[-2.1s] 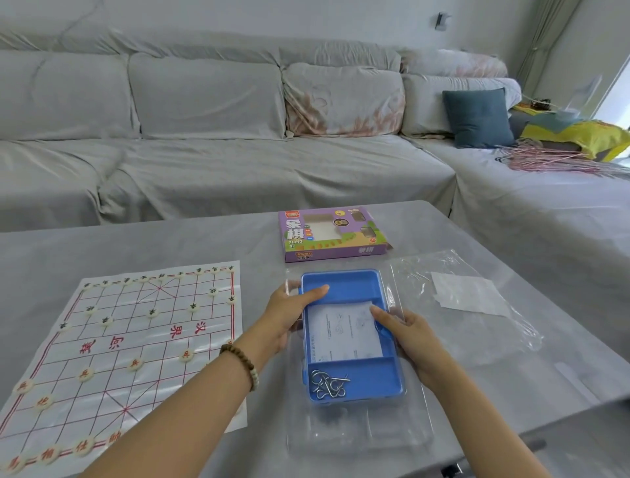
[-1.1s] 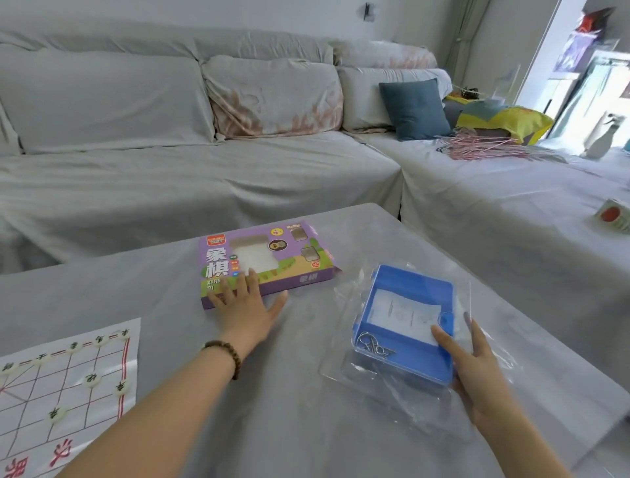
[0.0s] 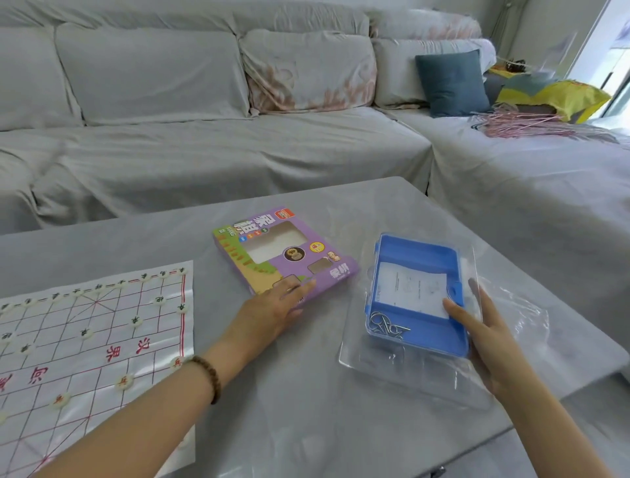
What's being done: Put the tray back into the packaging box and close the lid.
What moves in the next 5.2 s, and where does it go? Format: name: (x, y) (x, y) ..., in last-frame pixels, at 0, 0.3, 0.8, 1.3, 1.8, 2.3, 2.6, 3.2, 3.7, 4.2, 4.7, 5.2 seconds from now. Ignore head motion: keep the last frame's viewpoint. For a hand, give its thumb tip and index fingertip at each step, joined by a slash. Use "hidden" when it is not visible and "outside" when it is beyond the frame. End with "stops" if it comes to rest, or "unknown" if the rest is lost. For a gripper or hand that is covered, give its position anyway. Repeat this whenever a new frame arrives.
clear plastic tray with blue case: (413, 310) (411, 322) (379, 351) (349, 382) (364, 347) (335, 360) (330, 368) (316, 370) (325, 368) (328, 352) (307, 340) (297, 312)
purple chess packaging box: (285, 254) (284, 259) (266, 259) (269, 259) (267, 259) (266, 259) (267, 259) (268, 259) (267, 260) (277, 255) (288, 264) (282, 272)
left hand: (298, 309)/(313, 281) (279, 304)/(308, 282) (284, 307)/(272, 261) (260, 323)/(268, 265) (262, 324)/(266, 264) (270, 279)/(265, 264) (276, 288)/(263, 264) (271, 288)/(264, 263) (270, 291)/(260, 263) (266, 271)/(250, 253) (261, 270)/(259, 262) (255, 272)/(254, 265)
right hand: (445, 299)/(465, 277) (444, 310)/(464, 287) (399, 334)/(408, 294) (365, 344)/(350, 310) (378, 319)/(370, 290) (344, 327)/(346, 299) (336, 322)/(348, 293) (317, 376)/(320, 318) (322, 320)/(349, 304) (338, 292)/(344, 306) (328, 322)/(341, 310) (324, 344)/(355, 272)

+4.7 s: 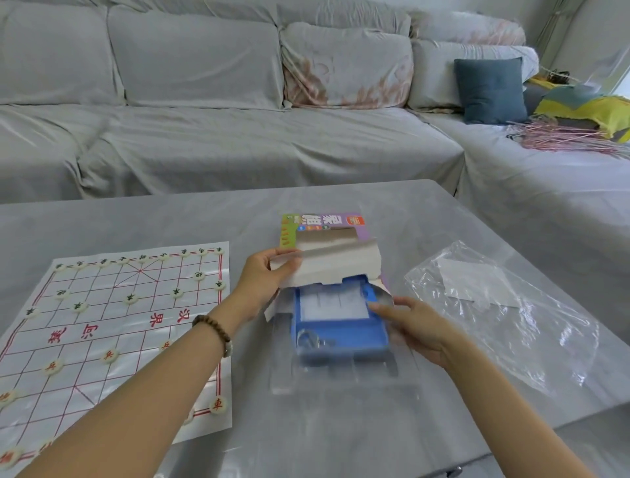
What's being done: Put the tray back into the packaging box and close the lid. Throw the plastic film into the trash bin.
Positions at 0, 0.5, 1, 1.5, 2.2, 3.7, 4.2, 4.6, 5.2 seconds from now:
clear plastic tray with blue case: (340, 327) (333, 300) (327, 228) hidden hidden hidden hidden (323, 223) (373, 196)
purple chess packaging box: (328, 252) (322, 258) (335, 243) (337, 306) (338, 298) (335, 298) (341, 214) (332, 240) (375, 213)
left hand: (301, 255)/(301, 247) (297, 257)/(296, 249) (285, 188)/(290, 195) (238, 170)/(289, 191) (287, 187)/(288, 190) (281, 196)/(305, 247) (330, 207)/(326, 213) (297, 258)/(277, 234) (354, 222)/(346, 201)
right hand: (365, 311)/(373, 303) (360, 331)/(392, 267) (388, 222)/(391, 200) (384, 222)/(391, 216) (441, 191)/(418, 206) (410, 209)/(382, 226) (339, 194)/(344, 195) (381, 228)/(377, 236) (401, 229)/(404, 206)

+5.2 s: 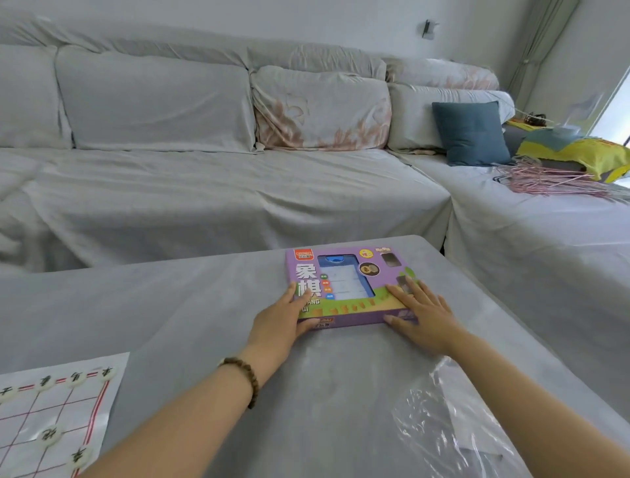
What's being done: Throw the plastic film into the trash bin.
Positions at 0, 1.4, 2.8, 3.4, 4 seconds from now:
clear plastic tray with blue case: (344, 277) (368, 266) (368, 266) hidden hidden
purple chess packaging box: (352, 284) (367, 263) (367, 263) (367, 263) hidden
clear plastic film with white paper: (463, 424) outside hidden hidden hidden
left hand: (319, 312)/(310, 279) outside/(301, 475) unknown
right hand: (384, 315)/(387, 281) outside/(422, 451) unknown

